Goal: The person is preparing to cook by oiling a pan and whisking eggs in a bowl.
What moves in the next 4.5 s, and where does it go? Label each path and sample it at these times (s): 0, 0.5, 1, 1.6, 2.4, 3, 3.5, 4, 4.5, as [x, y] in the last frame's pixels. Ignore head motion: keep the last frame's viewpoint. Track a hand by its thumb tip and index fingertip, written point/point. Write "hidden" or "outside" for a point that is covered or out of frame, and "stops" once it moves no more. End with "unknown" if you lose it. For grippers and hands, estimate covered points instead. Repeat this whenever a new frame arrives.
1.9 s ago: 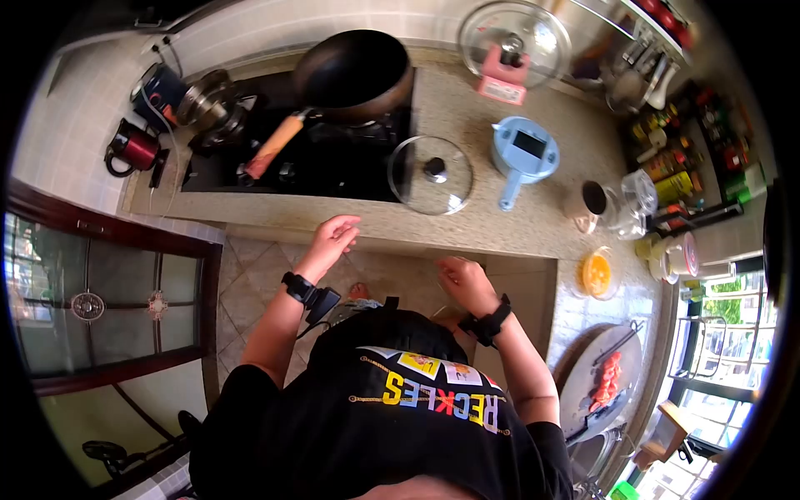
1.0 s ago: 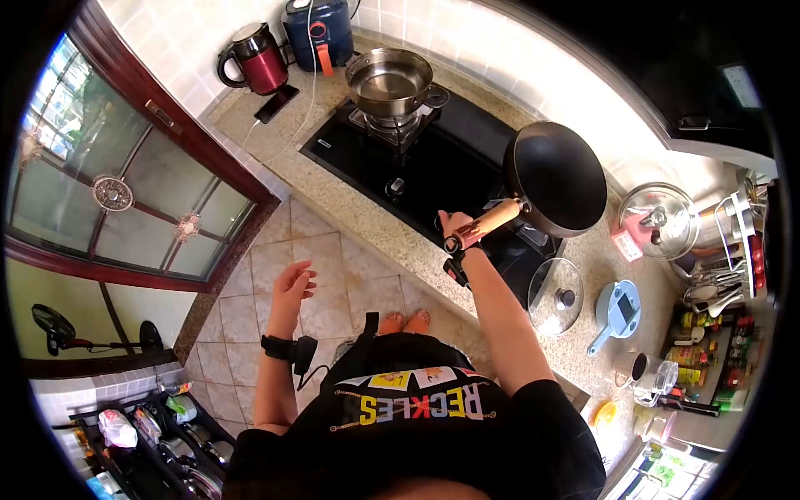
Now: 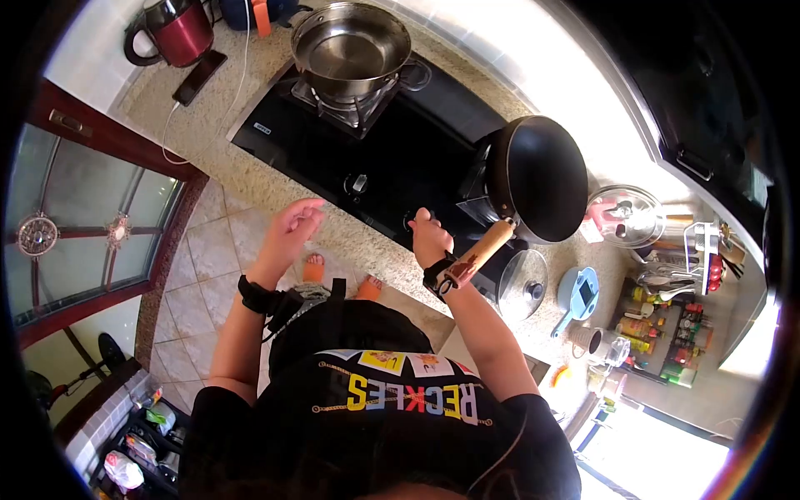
left hand: [317, 214]/[322, 201] [293, 211]/[301, 200] [274, 216]/[282, 203] [310, 215]/[320, 198] [227, 221]/[234, 202] [232, 215]/[237, 198] [234, 220]/[239, 203] [235, 223]/[243, 207] [237, 223]/[244, 207]
right hand: [409, 219]/[424, 219] [412, 220]/[425, 221] [429, 248]/[440, 239] [613, 274]/[626, 254] unknown

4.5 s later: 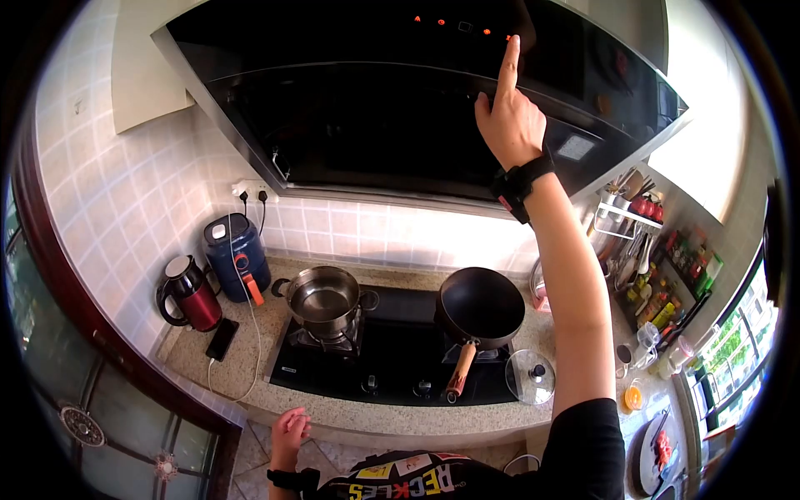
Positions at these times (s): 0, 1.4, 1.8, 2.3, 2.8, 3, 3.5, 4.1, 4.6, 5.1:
small glass lid with black knob: [531, 376] [531, 376] [531, 376] [531, 376] [535, 373] [549, 360] [557, 339] stops
light blue slicer bowl with handle: [580, 340] [580, 340] [580, 340] [580, 340] [581, 339] [592, 330] [619, 317] [611, 323] [629, 366] outside
left hand: [302, 415]/[303, 407] [420, 426]/[422, 433] [505, 432]/[504, 436] [548, 389]/[544, 369] [547, 370]/[546, 359] [559, 355]/[558, 346] [566, 336]/[562, 328] [573, 333]/[573, 319] [593, 380]/[594, 377] [623, 489]/[626, 488]
right hand: [489, 94]/[524, 40] [534, 439]/[534, 433] [566, 450]/[566, 443] [587, 397]/[586, 394] [579, 363]/[577, 369] [594, 352]/[593, 358] [629, 343]/[629, 348] [623, 351]/[623, 358] [633, 397]/[629, 402] outside

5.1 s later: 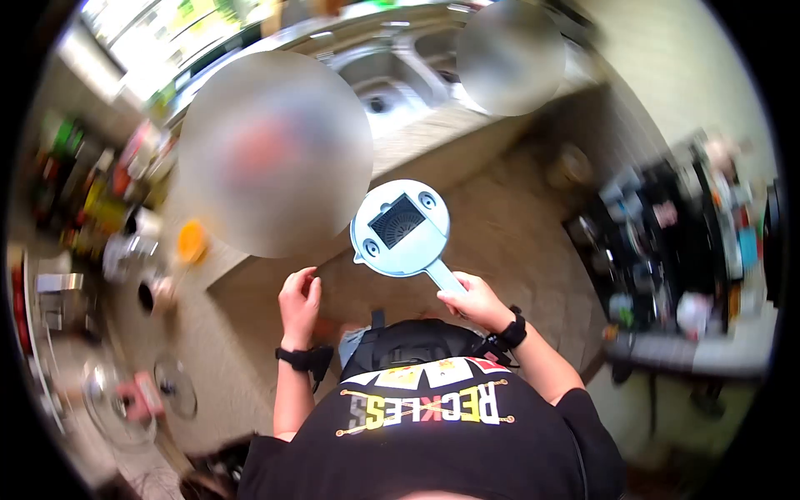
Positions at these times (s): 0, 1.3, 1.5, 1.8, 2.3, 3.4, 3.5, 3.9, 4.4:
light blue slicer bowl with handle: [401, 227] [649, 241] [649, 241] hidden hidden hidden hidden hidden hidden
left hand: [314, 276]/[312, 267] [615, 189]/[614, 187] [630, 202]/[629, 200] [629, 204]/[626, 202] [628, 204]/[624, 201] [619, 186]/[615, 180] [612, 181]/[607, 174] [540, 193]/[531, 185] [485, 274]/[472, 275]
right hand: [437, 289]/[443, 292] [637, 248]/[634, 251] [639, 243]/[636, 246] [638, 237]/[635, 239] [632, 235]/[628, 235] [599, 223]/[596, 227] [597, 210]/[594, 212] [532, 181]/[528, 182] [471, 218]/[465, 219]

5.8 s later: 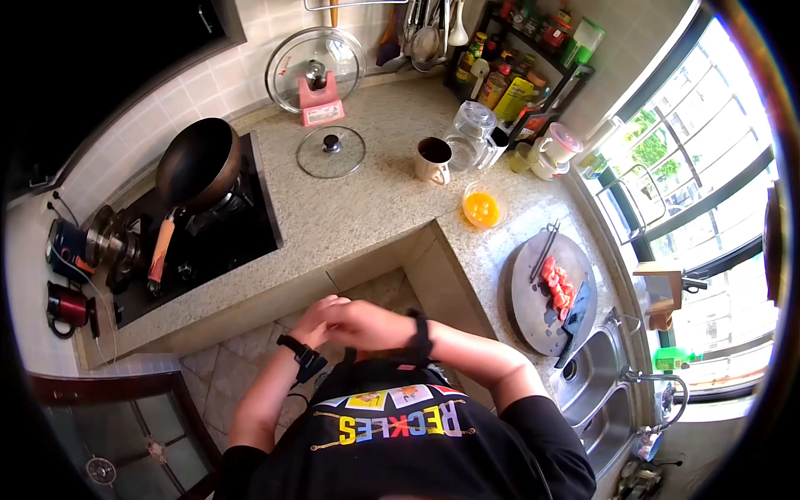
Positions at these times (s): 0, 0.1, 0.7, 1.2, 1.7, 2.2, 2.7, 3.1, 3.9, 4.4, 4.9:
glass oil dispenser with cream lid: [476, 75] [476, 75] [476, 75] [476, 75] [476, 75] [476, 75] [478, 73] [478, 71] [478, 80] [458, 63] [353, 153]
left hand: [349, 314]/[351, 302] [360, 309]/[362, 299] [388, 241]/[389, 238] [349, 214]/[352, 208] [318, 206]/[322, 197] [308, 198]/[310, 191] [319, 185]/[322, 180] [322, 182]/[323, 178] [319, 183]/[320, 176] [308, 198]/[312, 188] [289, 226]/[294, 215]
right hand: [329, 333]/[314, 324] [294, 345]/[276, 337] [282, 268]/[268, 266] [395, 128]/[388, 123] [439, 57]/[436, 59] [450, 69]/[459, 76] [466, 73]/[478, 83] [474, 77]/[486, 84] [470, 77]/[473, 87] [465, 58]/[464, 65] [373, 156]/[373, 162]

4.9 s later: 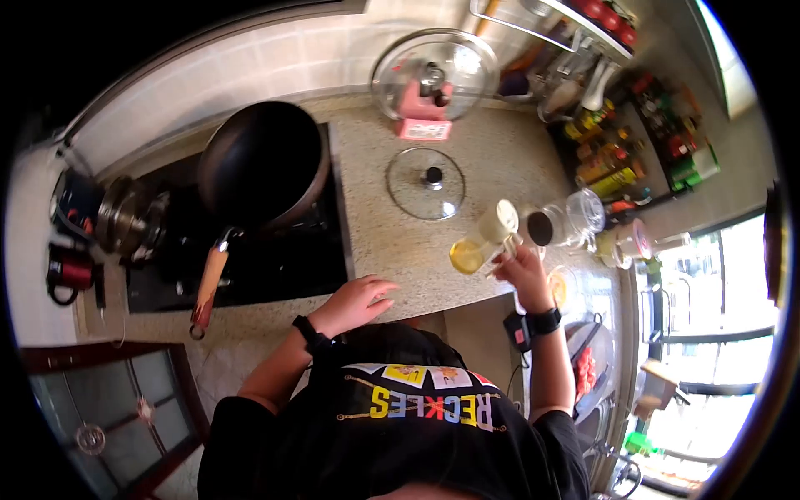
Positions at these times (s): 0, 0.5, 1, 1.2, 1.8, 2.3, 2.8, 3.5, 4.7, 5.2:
small glass lid with black knob: [426, 182] [426, 182] [426, 182] [426, 182] [427, 183] [476, 165] [479, 163] stops
glass oil dispenser with cream lid: [485, 237] [432, 259] [407, 250] stops
left hand: [391, 301]/[395, 285] [358, 321]/[361, 304] [373, 317]/[372, 300] [371, 319]/[367, 301] [366, 326]/[363, 309] [366, 321]/[360, 305] [358, 324]/[353, 308] [277, 309]/[266, 295] [179, 283]/[169, 277] [150, 316]/[155, 309]
right hand: [506, 250]/[500, 252] [448, 276]/[444, 272] [433, 276]/[429, 266] [451, 239]/[445, 226] [424, 179]/[424, 164] [478, 159]/[478, 151] [482, 157]/[483, 148] [444, 222]/[442, 211] [428, 269]/[424, 265] [422, 264]/[418, 264]

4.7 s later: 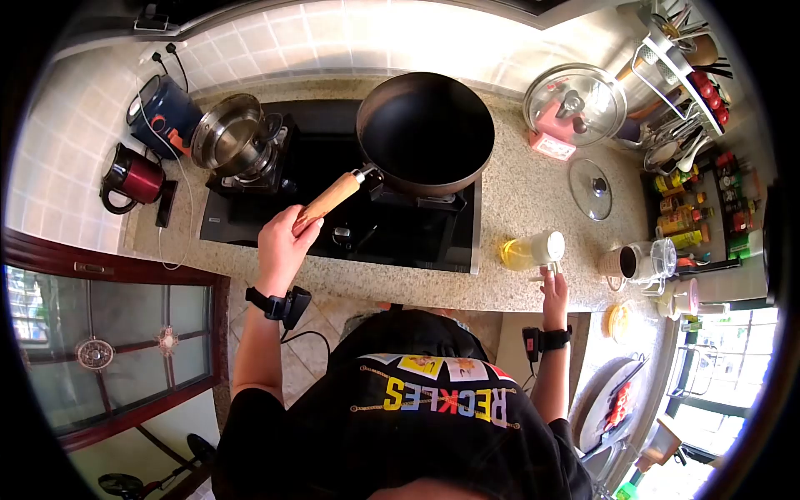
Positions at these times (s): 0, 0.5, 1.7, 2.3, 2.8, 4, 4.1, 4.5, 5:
glass oil dispenser with cream lid: [532, 251] [533, 249] [536, 241] [547, 236] [541, 237] [539, 230] stops
left hand: [318, 217]/[306, 208] [258, 245]/[265, 239] [373, 293]/[375, 286] [380, 284]/[384, 270] [389, 287]/[391, 275] [400, 294]/[401, 281] [400, 295]/[401, 282] [397, 297]/[397, 285] [349, 265]/[344, 249]
right hand: [548, 270]/[541, 266] [547, 264]/[540, 264] [549, 253]/[546, 255] [565, 244]/[557, 245] [577, 233]/[561, 233] [559, 226]/[558, 229] [558, 225]/[558, 228] [559, 226]/[556, 228] [551, 246]/[548, 236]

